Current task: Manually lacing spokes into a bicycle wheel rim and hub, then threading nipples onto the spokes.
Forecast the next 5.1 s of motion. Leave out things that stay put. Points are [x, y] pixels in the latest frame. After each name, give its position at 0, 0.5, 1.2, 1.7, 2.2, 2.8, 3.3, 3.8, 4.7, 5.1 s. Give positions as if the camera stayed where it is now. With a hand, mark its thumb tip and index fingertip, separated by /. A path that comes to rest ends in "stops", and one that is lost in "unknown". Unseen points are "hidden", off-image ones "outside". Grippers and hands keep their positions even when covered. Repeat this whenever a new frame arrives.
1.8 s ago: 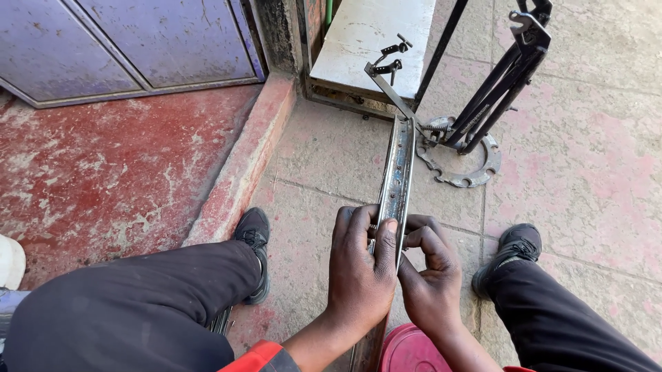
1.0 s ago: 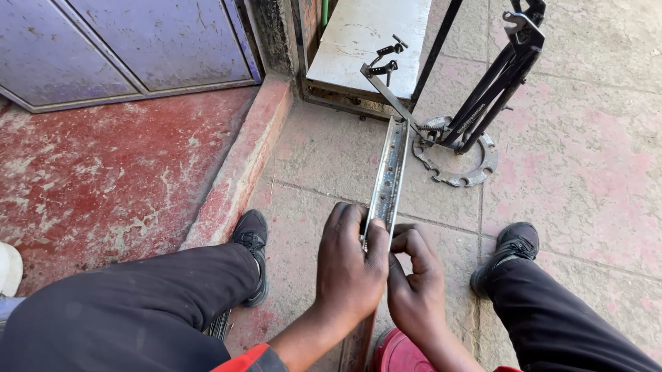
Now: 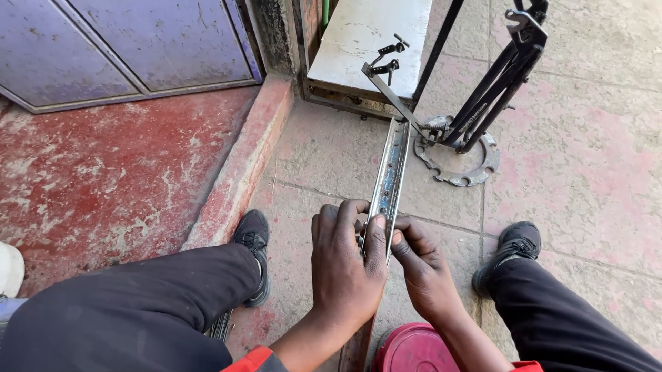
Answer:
left hand: [379, 221]/[372, 215] [389, 224]/[384, 218] [386, 223]/[381, 217] [380, 220]/[376, 217] [390, 226]/[385, 219] [389, 226]/[385, 222] [391, 227]/[388, 223] [388, 228]/[384, 224] [384, 226]/[384, 227] [371, 230]/[386, 232]
right hand: [391, 234]/[379, 235] [386, 241]/[379, 226] [389, 241]/[380, 211] [385, 250]/[400, 243] [402, 257]/[386, 222] [398, 249]/[406, 248] [408, 247]/[385, 217] [395, 250]/[397, 248] [401, 254]/[380, 220] [379, 245]/[380, 230]

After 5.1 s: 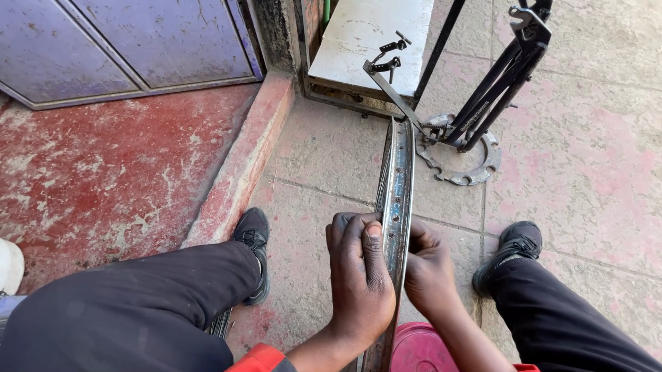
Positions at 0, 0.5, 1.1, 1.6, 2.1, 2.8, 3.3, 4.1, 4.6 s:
left hand: [370, 229]/[386, 231] [392, 221]/[383, 221] [406, 235]/[400, 230] [400, 229]/[393, 222] [393, 225]/[387, 220] [398, 231]/[393, 225] [400, 227]/[393, 223] [405, 221]/[400, 213] [392, 203]/[404, 221]
right hand: [378, 244]/[380, 230] [397, 252]/[388, 261] [385, 241]/[384, 239] [397, 255]/[384, 237] [387, 249]/[388, 252] [392, 256]/[384, 233] [397, 244]/[383, 224] [409, 229]/[399, 220] [426, 275]/[432, 279]

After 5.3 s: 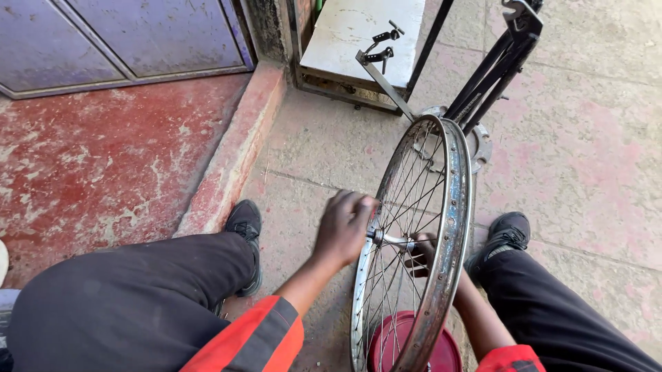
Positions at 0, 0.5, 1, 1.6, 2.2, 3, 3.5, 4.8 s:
metal spoked bicycle wheel: [405, 243] [397, 244] [399, 227] [406, 229] [392, 230] stops
left hand: [367, 194]/[375, 204] [357, 237]/[361, 235] [367, 213]/[361, 213] [364, 216]/[360, 227] [348, 217]/[348, 226] [349, 215]/[350, 223] [350, 217]/[351, 224] [386, 222]/[382, 205]
right hand: [415, 232]/[411, 236] [401, 229]/[402, 220] [400, 241]/[410, 207] [406, 230]/[409, 219] [411, 215]/[401, 220] [413, 211]/[394, 214] [417, 208]/[392, 210] [471, 194]/[408, 192]

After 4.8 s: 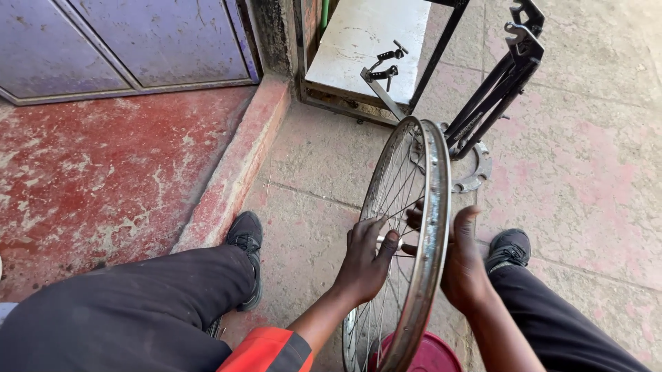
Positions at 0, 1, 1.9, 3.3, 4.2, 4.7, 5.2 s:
metal spoked bicycle wheel: [398, 244] [427, 248] [428, 248] [411, 252] [409, 252] [419, 260] [391, 266]
left hand: [392, 236]/[387, 219] [411, 299]/[376, 285] [437, 306]/[446, 264] [403, 273]/[418, 221] [394, 275]/[417, 219] [440, 256]/[431, 235] [427, 263]/[410, 204]
right hand: [479, 211]/[413, 206] [486, 235]/[464, 225] [475, 228]/[454, 225] [476, 223]/[425, 236] [460, 223]/[428, 215] [462, 216]/[431, 211] [391, 272]/[383, 284]

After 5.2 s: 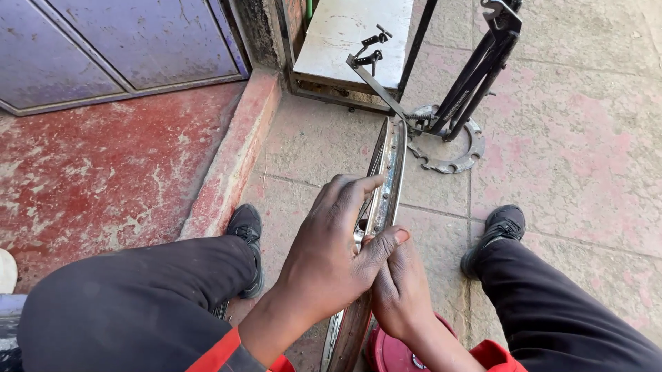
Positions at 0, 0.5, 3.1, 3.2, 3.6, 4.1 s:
metal spoked bicycle wheel: [370, 240] [369, 238] [369, 232] [370, 237] [362, 226] [347, 228]
left hand: [398, 231]/[381, 179] [398, 244]/[379, 220] [395, 236]/[379, 225] [393, 237]/[376, 224] [387, 228]/[374, 225] [354, 190]/[354, 208]
right hand: [374, 248]/[368, 260] [360, 299]/[367, 277] unknown

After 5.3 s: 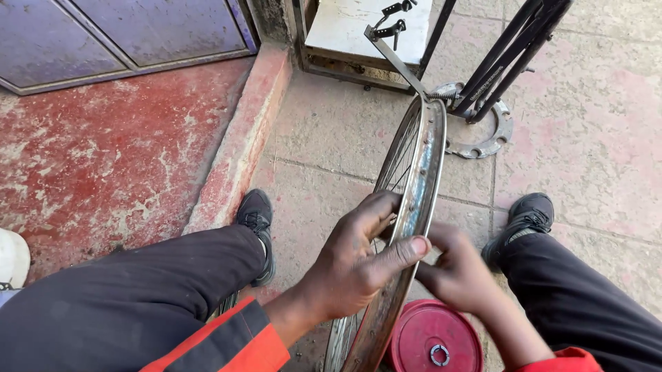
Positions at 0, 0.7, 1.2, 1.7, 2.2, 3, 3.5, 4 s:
metal spoked bicycle wheel: [391, 238] [401, 241] [385, 224] [399, 238] [377, 235] [368, 228] [368, 228] [358, 238]
small round metal spoke wrench: [440, 355] [440, 355] [440, 355] [440, 355] [440, 355] [422, 306] [409, 271] [443, 223]
left hand: [420, 239]/[423, 225] [405, 241]/[408, 189] [365, 233]/[386, 175] [424, 253]/[415, 221] [399, 256]/[397, 224] [396, 198]/[382, 156] [374, 165]/[368, 149] [367, 180]/[358, 190]
right hand: [410, 253]/[398, 240] [399, 230]/[405, 214] [392, 235]/[391, 208] [400, 216]/[406, 193] [388, 214]/[397, 213] [416, 338]/[425, 318] [409, 290]/[420, 283] [437, 236]/[426, 214]

